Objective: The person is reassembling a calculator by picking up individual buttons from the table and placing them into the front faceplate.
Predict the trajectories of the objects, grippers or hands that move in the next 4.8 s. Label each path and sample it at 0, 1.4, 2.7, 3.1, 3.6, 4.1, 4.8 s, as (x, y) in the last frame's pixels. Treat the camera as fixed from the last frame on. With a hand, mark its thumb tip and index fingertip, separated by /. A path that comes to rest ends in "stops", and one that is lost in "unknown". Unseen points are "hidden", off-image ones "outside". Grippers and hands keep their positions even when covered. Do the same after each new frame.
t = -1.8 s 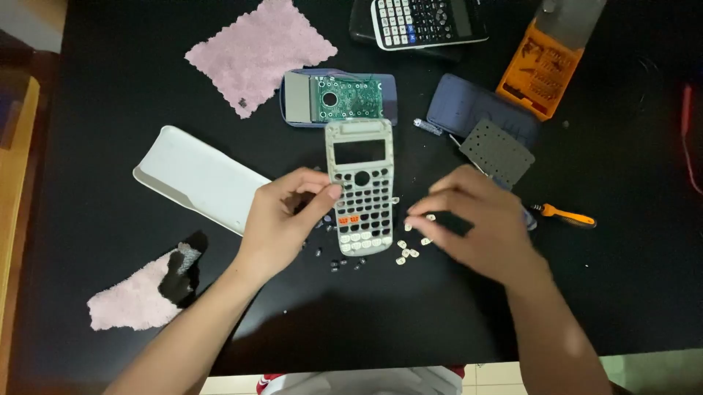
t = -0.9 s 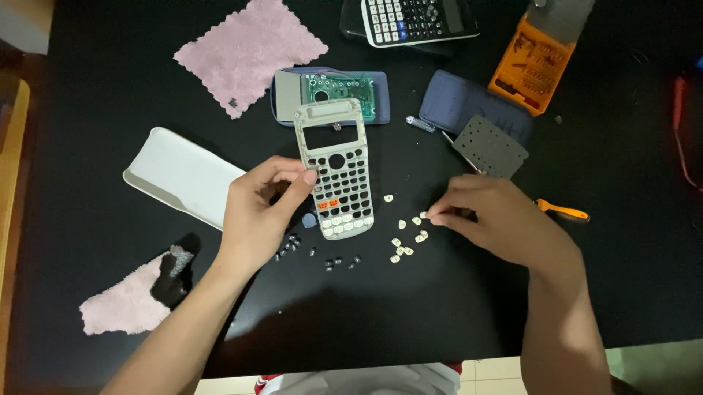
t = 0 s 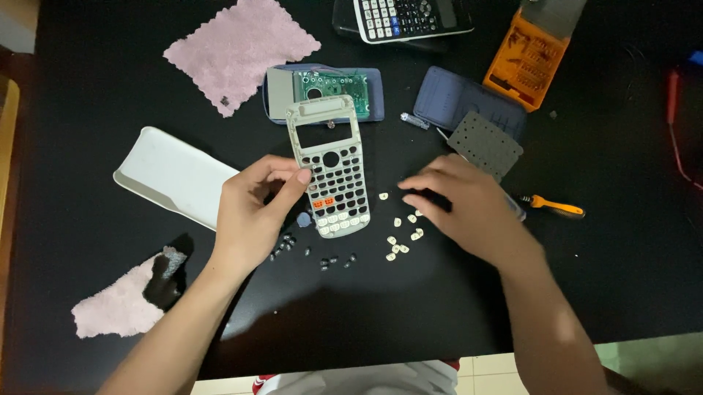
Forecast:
small white calculator button: (383, 196) (396, 204) (401, 188) (400, 197) stops
small white calculator button: (391, 240) (391, 240) (391, 240) (391, 240) (390, 238) (381, 224) (371, 223)
right hand: (408, 199)/(403, 187) (394, 212)/(389, 199) (400, 190)/(396, 181) (405, 224)/(398, 228) (391, 241)/(384, 238) (381, 231)/(372, 224) (372, 231)/(370, 218)

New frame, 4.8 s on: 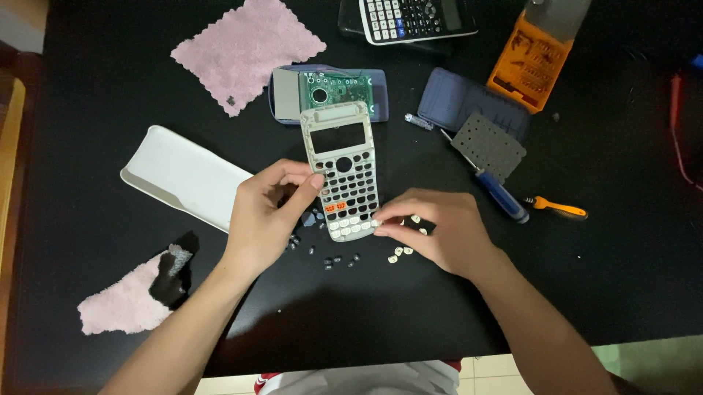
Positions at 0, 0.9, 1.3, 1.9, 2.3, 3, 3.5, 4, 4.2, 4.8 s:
grey calculator front faceplate: (343, 172) (359, 189) (359, 191) (354, 184) (339, 171) stops
small white calculator button: (376, 223) (372, 234) (371, 237) (370, 232) (361, 218) (360, 216) (360, 217) (361, 218) (362, 219) (371, 211)
small white calculator button: (415, 218) (415, 218) (415, 218) (415, 218) (415, 218) (415, 218) (415, 218) (409, 213) (395, 218) (383, 207)
left hand: (320, 176)/(322, 176) (337, 189)/(339, 185) (335, 187)/(339, 185) (330, 183)/(334, 181) (313, 175)/(318, 176) (312, 173)/(317, 174) (312, 174)/(317, 175) (313, 175)/(318, 176) (310, 173)/(317, 171) (318, 178)/(322, 180)
right hand: (377, 231)/(375, 218) (377, 241)/(373, 232) (375, 247)/(371, 236) (389, 227)/(386, 222) (437, 233)/(423, 225) (440, 202)/(425, 197) (422, 223)/(408, 214) (416, 222)/(407, 213) (402, 216)/(391, 213) (384, 210)/(383, 204)

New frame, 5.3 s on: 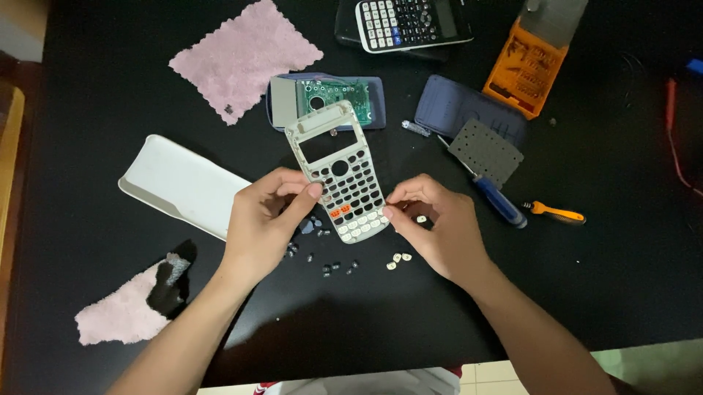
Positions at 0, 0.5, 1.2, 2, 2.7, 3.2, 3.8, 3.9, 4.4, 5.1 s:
small white calculator button: (372, 216) (376, 216) (371, 221) (360, 232) stops
small white calculator button: (382, 212) (385, 210) (381, 217) (370, 230) (372, 230) stops
right hand: (385, 214)/(390, 202) (389, 212)/(397, 199) (430, 180)/(434, 169) (421, 195)/(418, 180) (406, 218)/(400, 213) (406, 215)/(397, 208) stops

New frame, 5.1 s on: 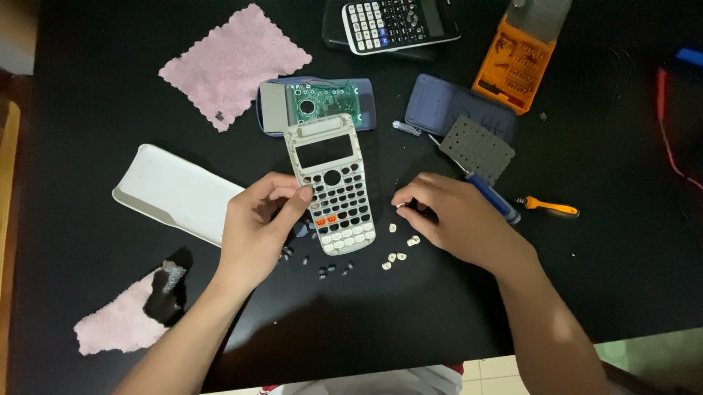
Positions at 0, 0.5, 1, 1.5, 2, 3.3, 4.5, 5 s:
small white calculator button: (400, 206) (402, 206) (401, 207) (403, 209) (398, 206) (354, 233) (350, 225) (349, 224)
left hand: (305, 190)/(311, 193) (305, 189)/(310, 192) (306, 189)/(310, 192) (306, 189)/(312, 193) (304, 188)/(311, 191) (319, 194)/(321, 195) (314, 192)/(316, 193) (310, 188)/(314, 191)
right hand: (402, 212)/(394, 204) (405, 212)/(393, 204) (403, 212)/(393, 205) (409, 210)/(397, 203) (402, 206)/(395, 203) (359, 238)/(356, 229) (434, 189)/(438, 184) (412, 253)/(400, 235)

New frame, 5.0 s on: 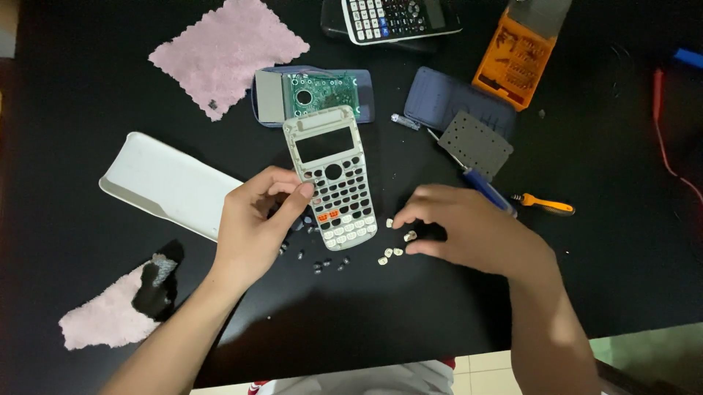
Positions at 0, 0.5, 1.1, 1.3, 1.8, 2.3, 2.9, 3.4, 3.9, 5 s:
grey calculator front faceplate: (333, 179) (333, 178) (335, 180) (336, 179) (336, 179) (338, 181) (338, 181) (335, 174) (337, 172) (322, 165)
small white calculator button: (346, 219) (347, 219) (348, 221) (349, 220) (349, 220) (351, 223) (353, 222) (358, 213) (362, 210) (343, 205)
small white calculator button: (359, 225) (360, 223) (361, 225) (362, 225) (361, 226) (364, 227) (364, 223) (364, 220) (368, 217) (356, 208)
small white calculator button: (369, 221) (370, 220) (371, 222) hidden hidden hidden hidden hidden hidden (365, 202)
small white calculator button: (382, 261) (381, 262) (386, 219) (381, 221) (376, 218) (362, 217) (363, 220) (368, 208) (371, 204) (353, 199)
left hand: (307, 182)/(311, 186) (309, 183)/(311, 187) (311, 184)/(313, 188) (311, 184)/(313, 188) (311, 185)/(313, 189) (314, 189)/(316, 188) (315, 189)/(317, 188) (316, 191)/(316, 192) (320, 196)/(316, 201) (299, 180)/(302, 179)
right hand: (410, 250)/(398, 231) (378, 268)/(381, 266) (391, 214)/(371, 218) (387, 223)/(372, 216) (379, 223)/(373, 209) (368, 217)/(368, 212) (366, 219)/(368, 212) (371, 207)/(380, 202) (376, 201)/(383, 196) (397, 261)/(387, 252)

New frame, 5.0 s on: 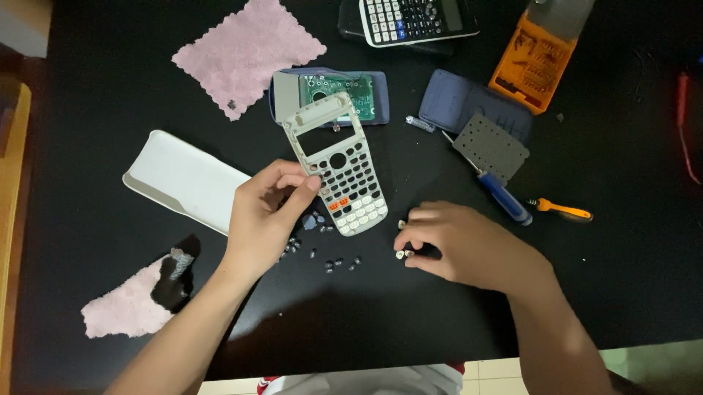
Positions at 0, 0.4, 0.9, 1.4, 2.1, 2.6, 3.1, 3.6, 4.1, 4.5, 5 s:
small white calculator button: (379, 203) (380, 205) (381, 206) (382, 206) (383, 208) (384, 209) (385, 209) (379, 216) stops
small white calculator button: (400, 255) (400, 255) (400, 255) (396, 253) (393, 211) (393, 210) (403, 198) (404, 191) (400, 190) (398, 192) (395, 196)
right hand: (409, 262)/(400, 253) (422, 261)/(411, 250) (417, 256)/(407, 251) (401, 258)/(394, 257) (395, 214)/(387, 204) (395, 211)/(388, 204) (407, 204)/(402, 191) (407, 203)/(403, 183) (402, 201)/(393, 183) (402, 200)/(389, 184) (393, 210)/(392, 187)

